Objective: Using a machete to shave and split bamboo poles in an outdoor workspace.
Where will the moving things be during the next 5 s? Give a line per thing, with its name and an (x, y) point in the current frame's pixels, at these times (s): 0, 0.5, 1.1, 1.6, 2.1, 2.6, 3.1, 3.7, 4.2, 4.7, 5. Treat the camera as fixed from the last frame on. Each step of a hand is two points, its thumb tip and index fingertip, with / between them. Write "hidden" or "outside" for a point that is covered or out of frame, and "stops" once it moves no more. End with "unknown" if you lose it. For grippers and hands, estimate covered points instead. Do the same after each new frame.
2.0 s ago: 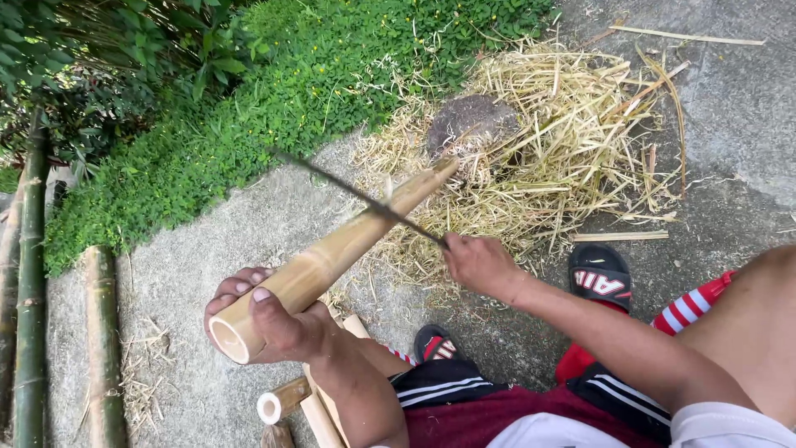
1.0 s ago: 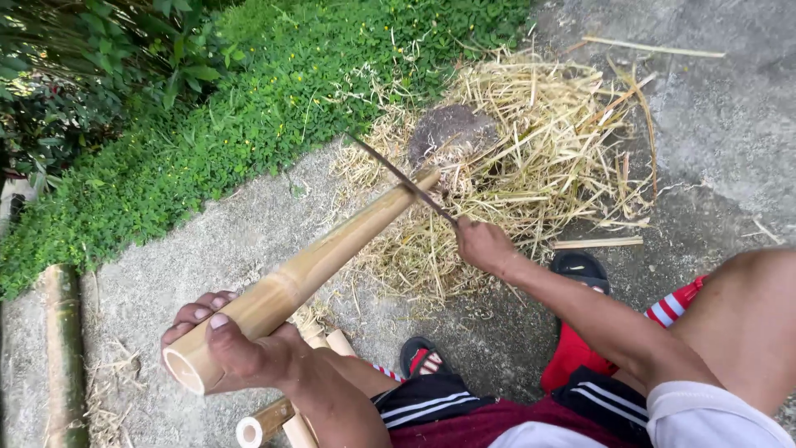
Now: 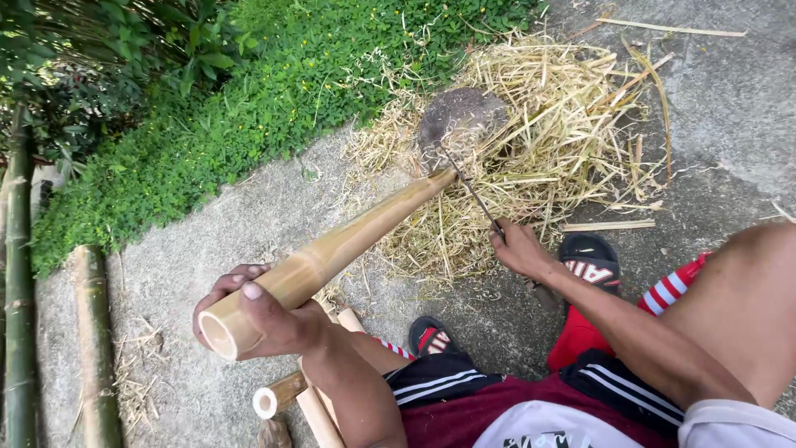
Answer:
shaved pale bamboo pole: (333, 251) (346, 252) (340, 256) (335, 257) (329, 261) (320, 273) (299, 265) (307, 266) (339, 284) (325, 277) (392, 293)
machete with wrapped handle: (481, 207) (390, 229) (410, 215) (422, 209) (409, 214) (442, 206) (433, 201) (478, 200) (488, 197) (487, 200) (486, 203)
left hand: (246, 284)/(211, 295) (265, 298)/(226, 306) (258, 292)/(218, 305) (247, 305)/(209, 315) (232, 308)/(194, 319) (220, 313)/(180, 324) (193, 310)/(161, 321) (209, 308)/(171, 321) (288, 384)/(255, 363) (280, 346)/(242, 330) unknown
right hand: (501, 239)/(496, 236) (443, 263)/(454, 279) (454, 250)/(459, 267) (459, 239)/(465, 261) (452, 244)/(460, 262) (471, 233)/(478, 250) (466, 227)/(474, 243) (491, 216)/(495, 238) (493, 228)/(489, 227) (493, 231)/(490, 215) (479, 230)/(479, 228)

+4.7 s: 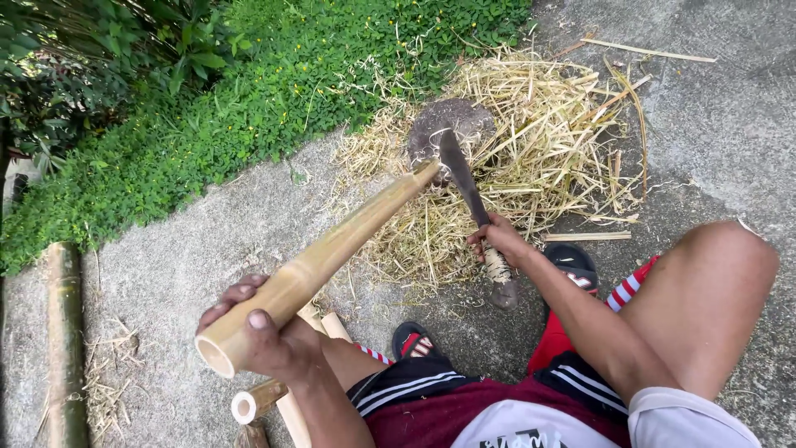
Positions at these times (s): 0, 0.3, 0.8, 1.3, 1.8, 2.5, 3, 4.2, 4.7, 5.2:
shaved pale bamboo pole: (321, 261) (382, 284) (435, 303) (433, 279) (428, 283) (436, 283) (434, 281) (430, 280) (423, 297) (427, 296)
machete with wrapped handle: (473, 199) (471, 202) (460, 203) (512, 126) (468, 151) (447, 218) (450, 155) (446, 204) (444, 145) (434, 181)
right hand: (478, 229)/(475, 215) (465, 228)/(464, 227) (442, 233)/(447, 220) (511, 209)/(504, 195) (498, 221)/(500, 221) (466, 231)/(494, 208) (475, 188)/(508, 183) (473, 213)/(502, 197) (474, 169)/(503, 172) (455, 198)/(486, 183)

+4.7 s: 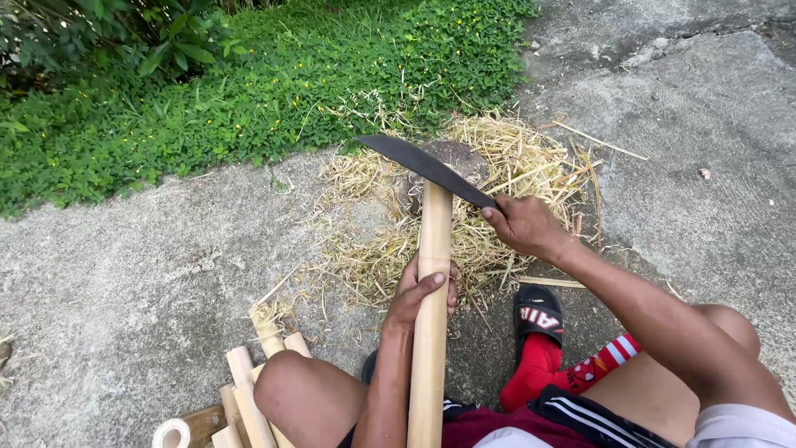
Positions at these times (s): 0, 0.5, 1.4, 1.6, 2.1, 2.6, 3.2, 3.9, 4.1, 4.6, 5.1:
machete with wrapped handle: (458, 187) (445, 215) (452, 242) (456, 244) (453, 237) (441, 205) (440, 199) (427, 253) (434, 222) (429, 262) (425, 272)
left hand: (444, 276)/(445, 246) (444, 281)/(440, 251) (453, 273)/(448, 244) (454, 276)/(450, 246) (444, 275)/(442, 246) (442, 286)/(438, 261) (436, 283)/(422, 244) (429, 281)/(432, 258) (433, 282)/(426, 245) (429, 286)/(432, 266) (426, 284)/(434, 265)
right hand: (484, 210)/(501, 220) (467, 231)/(488, 226) (473, 254)/(494, 244) (476, 255)/(496, 243) (475, 257)/(494, 251) (459, 232)/(479, 233) (454, 225)/(476, 225) (448, 263)/(470, 250) (452, 229)/(474, 224) (450, 270)/(472, 257) (448, 277)/(469, 265)

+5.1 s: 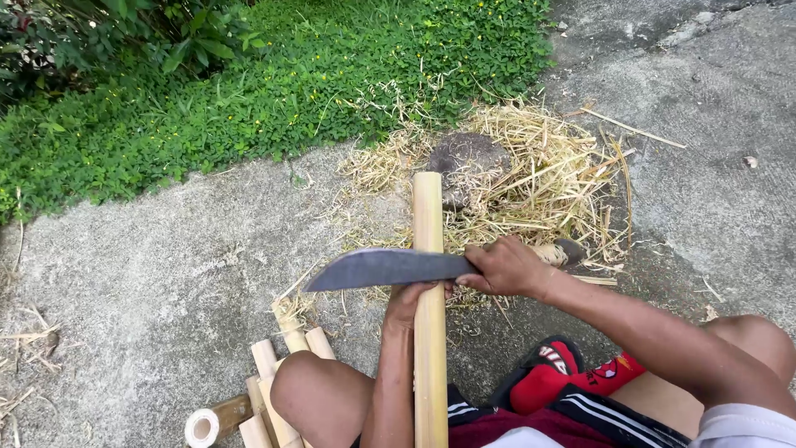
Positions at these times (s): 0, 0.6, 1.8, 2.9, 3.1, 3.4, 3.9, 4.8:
shaved pale bamboo pole: (429, 314) (430, 317) (432, 330) (430, 328) (433, 324) (430, 326) (430, 327) (448, 320)
machete with wrapped handle: (438, 266) (438, 268) (455, 206) (444, 262) (450, 228) (448, 256) (445, 272) (484, 174)
left hand: (438, 279)/(447, 260) (439, 281)/(442, 255) (452, 292)/(433, 237) (446, 287)/(430, 242) (450, 290)/(433, 243) (447, 289)/(436, 252) (451, 285)/(433, 244) (463, 290)/(454, 251)
right hand: (461, 272)/(483, 261) (464, 268)/(483, 261) (471, 232)/(493, 233) (465, 264)/(488, 261) (466, 249)/(490, 243) (466, 255)/(490, 247) (466, 273)/(489, 263) (468, 210)/(476, 222)

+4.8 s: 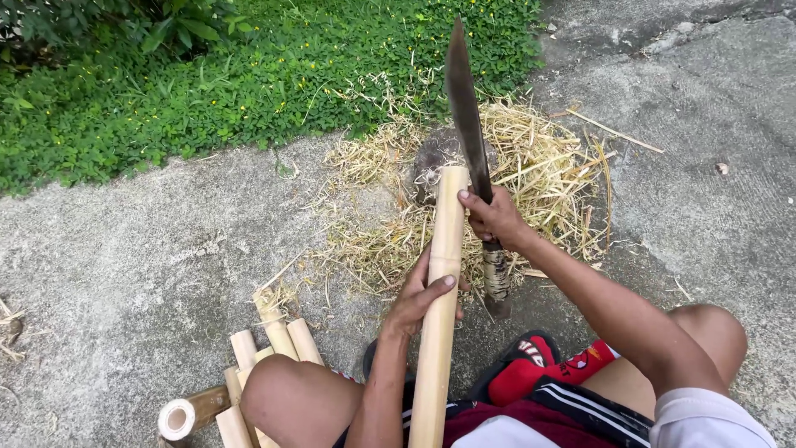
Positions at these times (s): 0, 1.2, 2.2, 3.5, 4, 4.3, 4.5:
machete with wrapped handle: (476, 162) (449, 213) (464, 182) (443, 247) (489, 153) (478, 169) (479, 170)
left hand: (455, 279)/(445, 240) (453, 278)/(418, 246) (456, 287)/(437, 257) (450, 278)/(436, 258) (456, 276)/(431, 250) stops
right hand: (460, 199)/(467, 210) (477, 226)/(488, 235) (479, 212)/(499, 211) (465, 258)/(485, 243) (476, 180)/(491, 201) (462, 197)/(475, 207) (464, 200)/(472, 206)

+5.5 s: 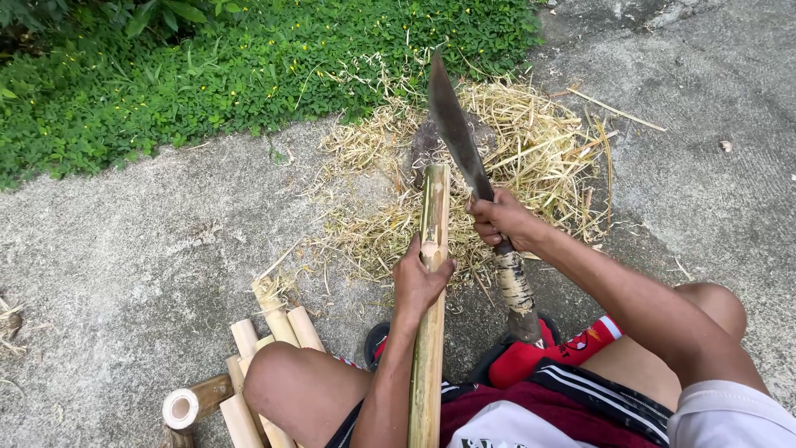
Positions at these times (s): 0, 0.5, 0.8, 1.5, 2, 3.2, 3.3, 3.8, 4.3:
machete with wrapped handle: (480, 184) (488, 197) (443, 236) (455, 195) (459, 182) (461, 180) (479, 150) (454, 188) (442, 222)
left hand: (450, 263)/(424, 234) (446, 260)/(421, 234) (450, 265)/(435, 248) (449, 270)/(423, 237) (450, 272)/(427, 243) (452, 276)/(437, 247) stops
right hand: (468, 210)/(476, 209) (474, 220)/(489, 225) (480, 231)/(482, 230) (488, 217)/(488, 220) (488, 190)/(491, 200) (493, 186)/(494, 194) (500, 177)/(499, 184) (487, 189)/(489, 196) (482, 215)/(481, 219)

